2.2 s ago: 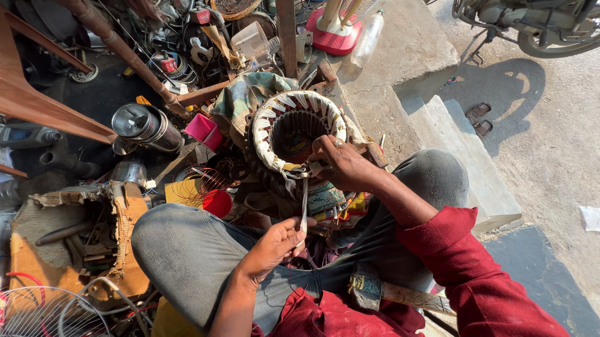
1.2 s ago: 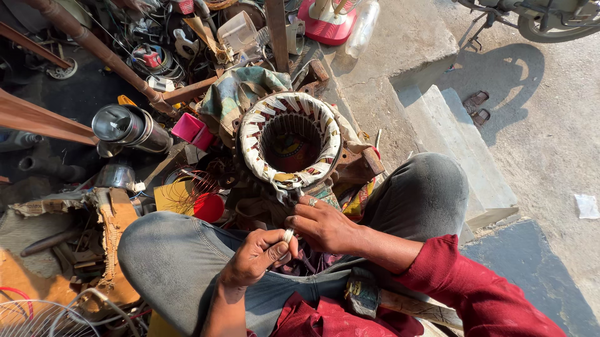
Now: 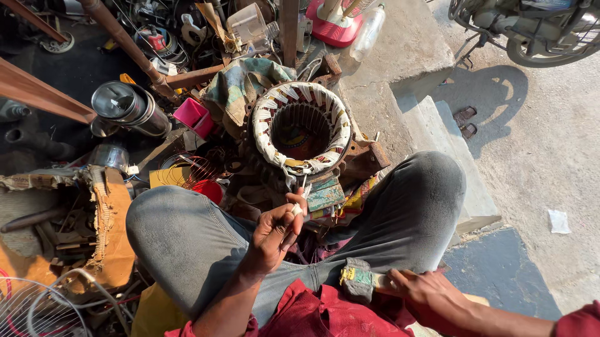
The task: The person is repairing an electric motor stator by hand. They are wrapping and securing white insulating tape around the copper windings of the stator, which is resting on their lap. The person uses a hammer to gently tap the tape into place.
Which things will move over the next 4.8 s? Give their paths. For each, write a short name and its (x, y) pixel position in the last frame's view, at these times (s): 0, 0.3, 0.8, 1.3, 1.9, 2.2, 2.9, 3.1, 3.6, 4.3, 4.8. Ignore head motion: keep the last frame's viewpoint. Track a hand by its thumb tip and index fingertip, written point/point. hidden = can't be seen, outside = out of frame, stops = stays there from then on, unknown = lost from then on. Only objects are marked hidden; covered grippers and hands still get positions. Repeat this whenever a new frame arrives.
rubber mallet with wooden handle: (375, 280) (434, 189) (333, 177) (323, 148) (318, 141) (399, 104) (386, 206) (356, 181) (371, 204) (372, 284) (372, 284)
white insulating tape strip: (299, 205) (295, 210) (294, 215) (294, 224) (294, 223) (291, 221) (291, 216) (297, 221) (286, 222) (296, 222) (322, 204)
left hand: (286, 211)/(294, 233) (287, 218)/(293, 239) (285, 226)/(294, 245) (291, 235)/(293, 257) (288, 233)/(291, 255) (289, 235)/(293, 255) (282, 225)/(289, 246) (288, 229)/(294, 251) (282, 238)/(285, 258) (286, 238)/(285, 249) (278, 252)/(273, 250)
right hand: (402, 295)/(387, 266) (417, 226)/(426, 196) (346, 212)/(357, 202) (359, 169)/(361, 137) (355, 148)/(336, 124) (395, 184)/(414, 144) (360, 234)/(373, 220) (353, 229)/(366, 205) (413, 240)/(409, 218) (326, 283)/(312, 215) (297, 262)/(286, 239)

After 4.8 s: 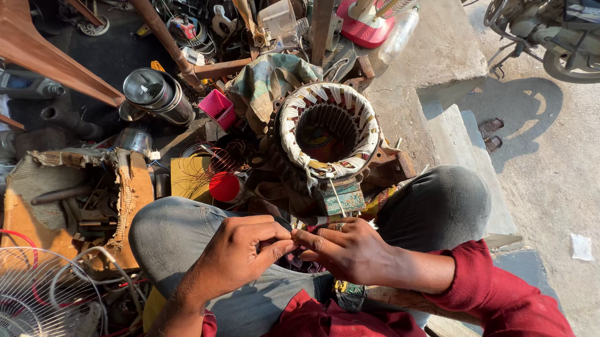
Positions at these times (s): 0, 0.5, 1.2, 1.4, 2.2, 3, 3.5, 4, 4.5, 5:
white insulating tape strip: (338, 202) (347, 193) (338, 172) (337, 157) (356, 177) (355, 183) (353, 191) (354, 181) (349, 179) (349, 182)
thin copper wire needle: hidden (300, 215) (327, 170) (333, 157) (329, 141) (316, 147) (310, 162) (312, 156) stops
left hand: (292, 245)/(287, 242) (278, 216)/(272, 213) (339, 200)/(330, 169) (342, 190)/(344, 185) (347, 202)/(343, 201) (350, 214)/(351, 208) (358, 213)/(353, 206) (354, 205)/(355, 192) (348, 193)/(348, 189) (348, 194)/(346, 193)
right hand: (309, 257)/(300, 233) (339, 235)/(327, 216) (371, 190)/(357, 166) (370, 170)/(356, 148) (351, 137)/(339, 127) (344, 145)/(329, 136) (326, 144)/(316, 148) (323, 138)/(314, 143) (317, 142)/(317, 145) (317, 139)/(312, 144)

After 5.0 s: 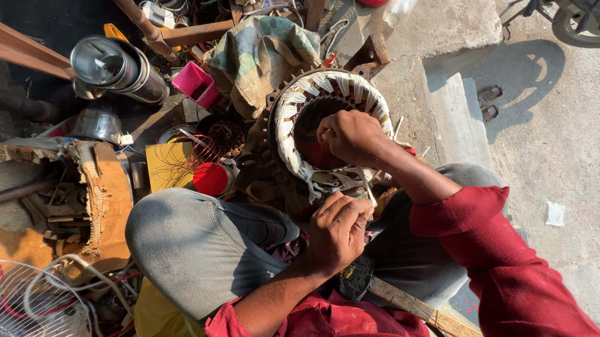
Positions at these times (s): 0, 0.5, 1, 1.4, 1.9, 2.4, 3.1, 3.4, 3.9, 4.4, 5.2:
white insulating tape strip: (368, 189) (371, 190) (377, 196) (372, 194) (376, 193) (372, 194) (380, 200) (373, 189) (379, 192) (371, 196) (375, 194)
left hand: (370, 208)/(368, 207) (369, 209)/(368, 205) (372, 213)/(370, 209) (370, 211)/(368, 209) (371, 211)/(370, 208) (371, 211)/(369, 211) (369, 216)/(370, 211) (373, 216)/(373, 212) (371, 233)/(381, 212) (364, 233)/(362, 219) (323, 209)/(293, 178)
right hand: (329, 132)/(322, 137) (332, 137)/(328, 139) (338, 134)/(333, 135) (332, 138)/(328, 142) (332, 141)/(330, 141) (324, 157)/(317, 154) (318, 150)/(324, 152) (318, 158)/(315, 158) (316, 157)/(318, 150) (316, 151)/(319, 149) (331, 165)/(326, 157)

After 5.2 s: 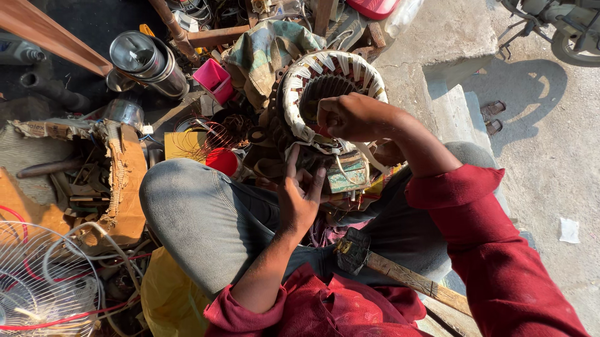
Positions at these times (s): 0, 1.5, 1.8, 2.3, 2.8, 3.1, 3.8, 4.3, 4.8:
white insulating tape strip: (371, 159) (371, 154) (350, 174) (370, 164) (368, 149) (344, 164) (339, 150) stops
left hand: (323, 173)/(297, 147) (317, 160)/(310, 148) (325, 164)/(321, 153) (325, 185)/(323, 150) (327, 180)/(318, 152) (336, 185)/(325, 147) (332, 185)/(318, 153) (335, 187)/(321, 152) (329, 187)/(317, 149)
right hand: (331, 132)/(327, 126) (329, 118)/(324, 121) (334, 128)/(337, 129) (331, 119)/(327, 123) (326, 123)/(321, 126) (320, 116)/(330, 130) (322, 112)/(326, 115) (317, 113)/(318, 106) (329, 137)/(337, 139)

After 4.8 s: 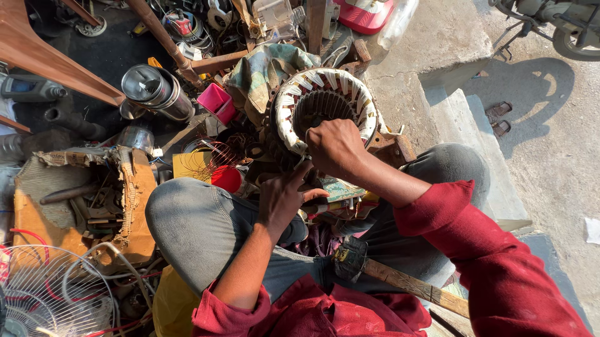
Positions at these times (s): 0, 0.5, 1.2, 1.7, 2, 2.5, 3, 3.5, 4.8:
white insulating tape strip: (331, 156) (327, 157) (325, 134) (325, 124) (331, 134) (347, 100) (335, 133) (350, 110) (338, 143)
thin copper wire needle: hidden hidden hidden hidden hidden (327, 96) (324, 112) (332, 105) (321, 116)
left hand: (325, 195)/(309, 159) (329, 199)/(306, 164) (299, 135)/(310, 116) (298, 126)/(300, 128) (301, 131)/(317, 125) (320, 111)/(321, 111) (317, 117)/(319, 120) (314, 122)/(312, 118) (321, 142)/(314, 131)
right hand: (321, 147)/(328, 149) (310, 137)/(309, 131) (322, 143)/(319, 128) (330, 128)/(323, 116) (334, 136)/(327, 128) (345, 99)/(342, 92) (335, 130)/(339, 124) (342, 96)/(356, 102) (333, 139)/(342, 130)

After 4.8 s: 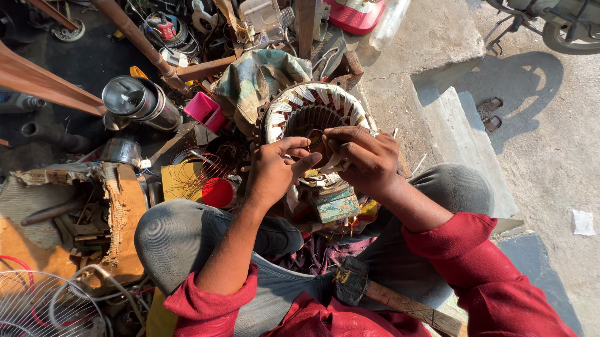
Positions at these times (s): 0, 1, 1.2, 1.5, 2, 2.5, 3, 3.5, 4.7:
white insulating tape strip: (334, 164) (335, 160) (338, 167) (341, 168) (336, 184) (328, 195) (330, 199) (328, 183) (327, 172)
thin copper wire needle: (315, 133) (316, 141) (315, 142) (314, 143) (313, 153) (306, 153) (308, 160) (301, 164) hidden
left hand: (316, 158)/(308, 146) (346, 207)/(333, 189) (341, 201)/(336, 177) (352, 213)/(348, 203) (351, 216)/(346, 212) (350, 218)/(345, 210) (350, 223)/(343, 216) (348, 218)/(342, 213) (351, 218)/(345, 216)
right hand: (328, 159)/(337, 151) (333, 147)/(340, 145) (334, 151)/(342, 146) (330, 148)/(340, 143) (331, 174)/(330, 160) (326, 184)/(320, 167) (328, 186)/(324, 172) (321, 171)/(307, 156) (313, 158)/(322, 151)

